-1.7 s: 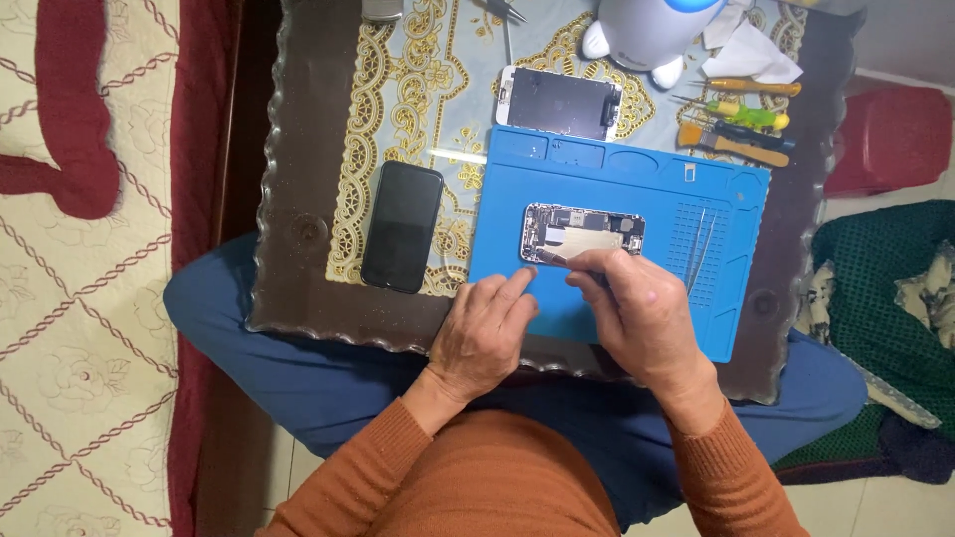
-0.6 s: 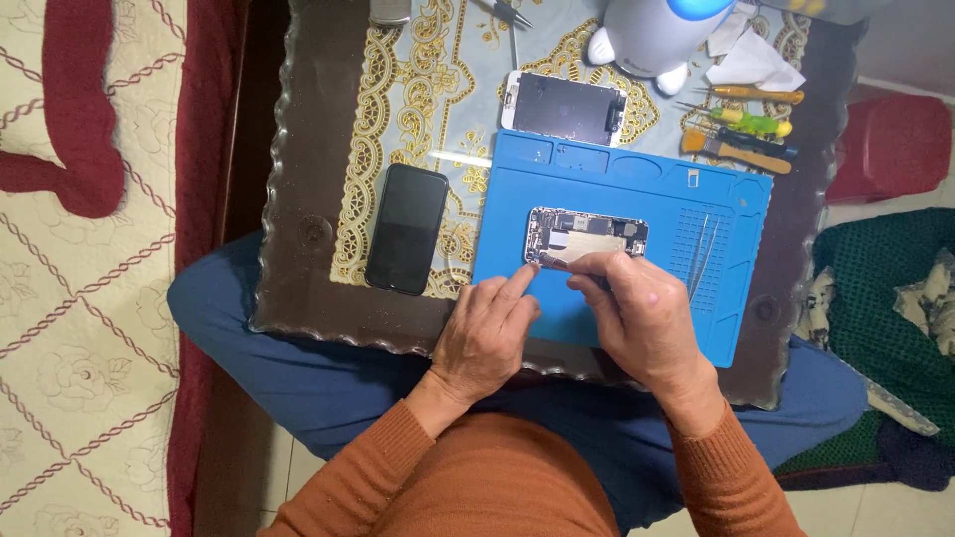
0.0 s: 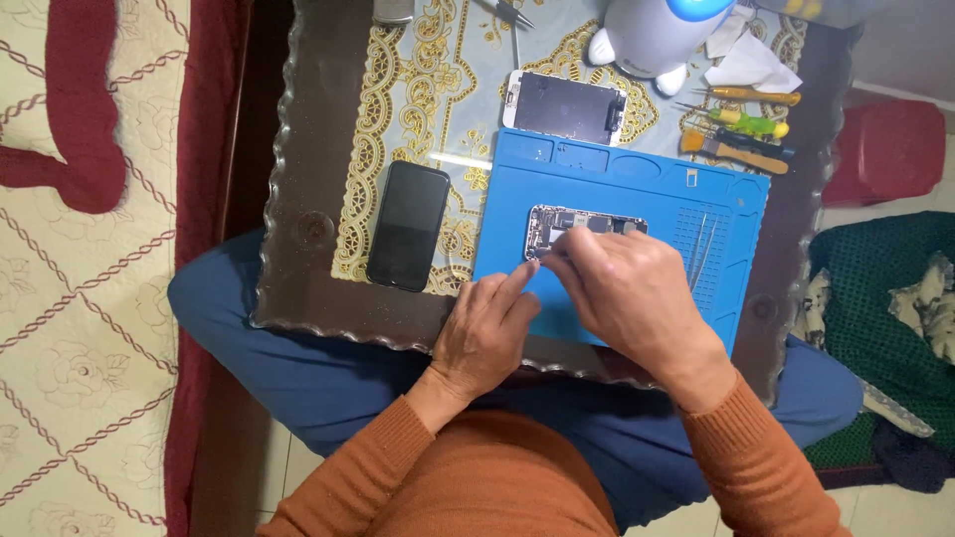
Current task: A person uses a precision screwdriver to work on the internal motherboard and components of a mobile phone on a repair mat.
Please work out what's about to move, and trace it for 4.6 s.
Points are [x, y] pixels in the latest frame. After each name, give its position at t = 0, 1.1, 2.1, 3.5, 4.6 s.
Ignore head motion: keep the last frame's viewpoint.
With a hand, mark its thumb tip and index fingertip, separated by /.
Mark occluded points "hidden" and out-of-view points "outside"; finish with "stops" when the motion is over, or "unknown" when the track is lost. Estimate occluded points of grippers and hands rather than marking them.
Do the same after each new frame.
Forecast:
silver precision screwdriver: [552, 257] hidden [552, 251] [715, 234] [718, 236]
left hand: [534, 304]/[528, 310] [535, 305]/[529, 308] [534, 304]/[527, 309] [589, 207]/[578, 209] [601, 203]/[607, 210]
right hand: [550, 257]/[564, 257] [537, 251]/[542, 233] [559, 251]/[545, 229] [746, 226]/[727, 214] [754, 228]/[730, 215]

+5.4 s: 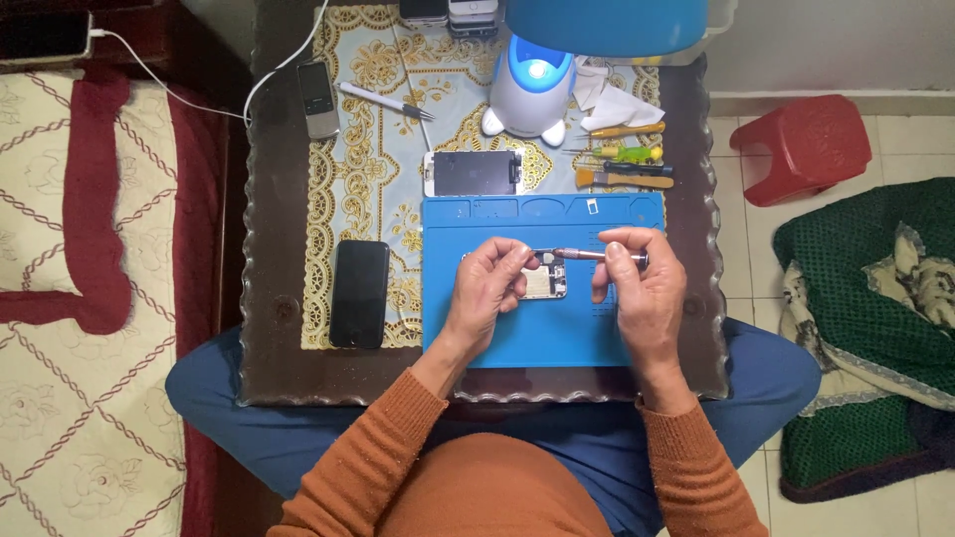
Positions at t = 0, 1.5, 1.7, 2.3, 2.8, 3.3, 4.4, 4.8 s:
silver precision screwdriver: [594, 255] [586, 267] [583, 269] [582, 270] [585, 264] [573, 259] [561, 256] [570, 259]
left hand: [522, 247]/[529, 255] [514, 250]/[524, 259] [517, 251]/[527, 262] [517, 253]/[527, 263] [520, 304]/[524, 306] [535, 333]/[534, 333] [532, 332]/[532, 334] [517, 315]/[522, 314]
right hand: [617, 243]/[601, 238] [608, 262]/[595, 264] [601, 266]/[591, 268] [594, 267]/[587, 271] [593, 262]/[588, 268] [575, 260]/[574, 263] [564, 256]/[565, 261] [577, 257]/[573, 262]

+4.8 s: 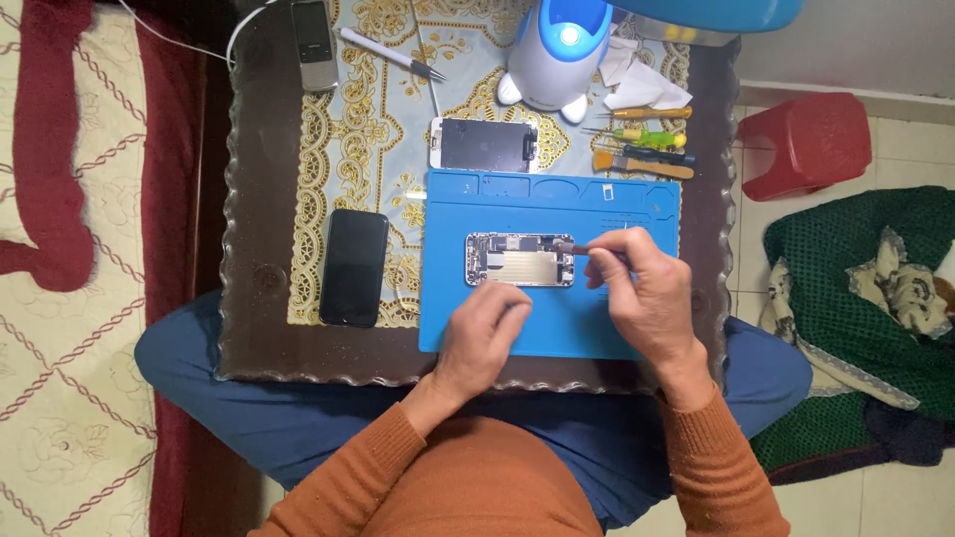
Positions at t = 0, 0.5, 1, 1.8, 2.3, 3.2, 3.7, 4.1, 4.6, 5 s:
silver precision screwdriver: [588, 251] [576, 274] [572, 280] [571, 282] [572, 283] [583, 249] [579, 248] [578, 247] stops
left hand: [525, 304]/[529, 303] [497, 266]/[513, 267] [502, 267]/[514, 274] [500, 266]/[514, 278] [501, 265]/[515, 276] [545, 329]/[548, 325] stops
right hand: [596, 248]/[591, 254] [601, 266]/[592, 269] [592, 275]/[586, 277] [589, 281]/[582, 283] [589, 281]/[580, 283] [592, 253]/[590, 255] [586, 251]/[585, 253] [585, 250]/[584, 252] [583, 248]/[583, 251] [577, 246]/[577, 249]

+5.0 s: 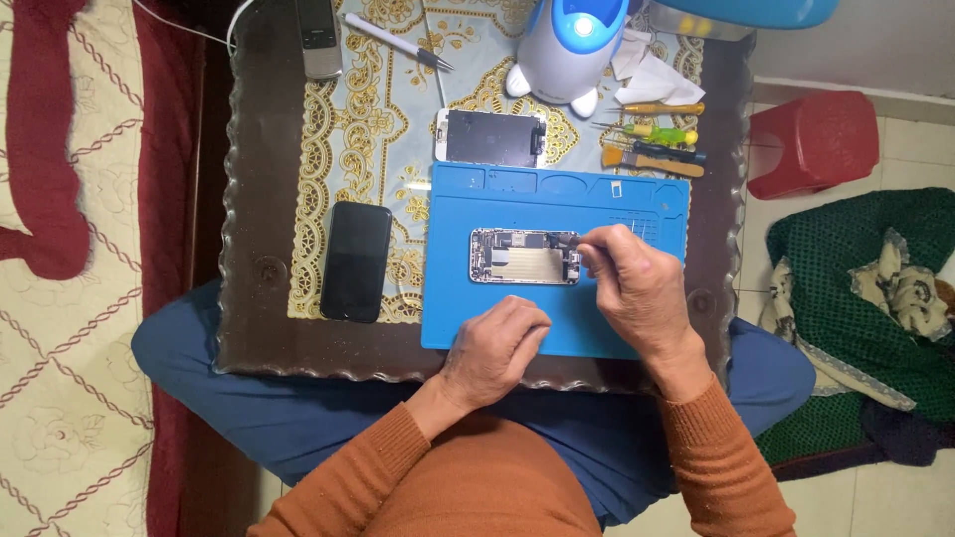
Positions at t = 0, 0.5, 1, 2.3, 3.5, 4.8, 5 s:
silver precision screwdriver: [579, 243] [579, 244] [578, 243] [578, 236] [598, 264] [583, 291] [582, 291]
left hand: [548, 329]/[551, 327] [547, 329]/[549, 327] [546, 329]/[549, 327] [546, 326]/[549, 325] [515, 256]/[530, 262] [509, 267]/[520, 277] [509, 267]/[520, 277]
right hand: [584, 245]/[584, 249] [586, 247]/[585, 251] [583, 245]/[583, 250] [582, 235]/[588, 238] [618, 253]/[612, 260] [591, 288]/[589, 293] [589, 290]/[587, 292]

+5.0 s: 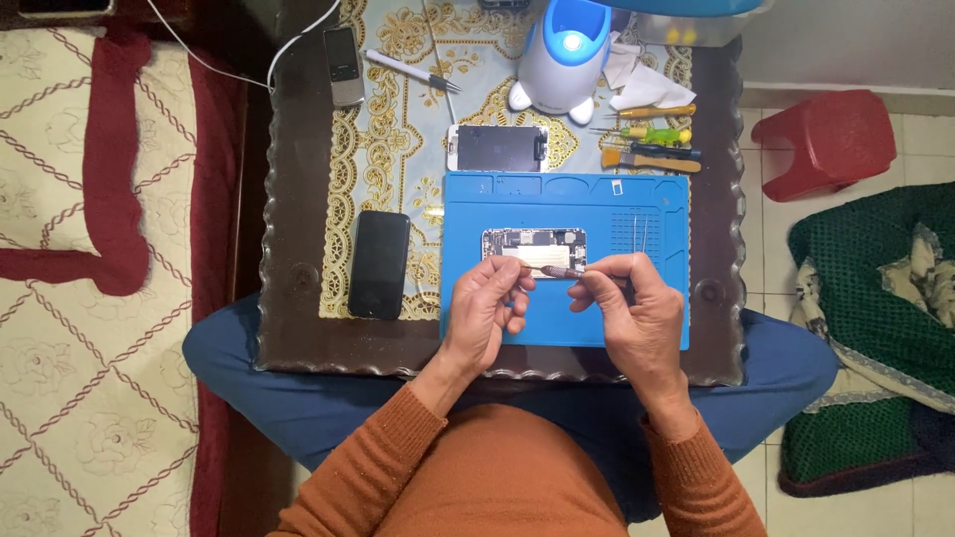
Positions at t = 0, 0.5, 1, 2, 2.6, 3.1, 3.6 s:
silver precision screwdriver: [580, 273] [583, 273] [585, 271] [592, 244] stops
left hand: [516, 260]/[527, 271] [515, 262]/[526, 272] [513, 261]/[528, 270] [552, 307]/[557, 305] stops
right hand: [587, 271]/[585, 274] [591, 270]/[589, 272] [597, 265]/[595, 268] [600, 247]/[597, 248] stops

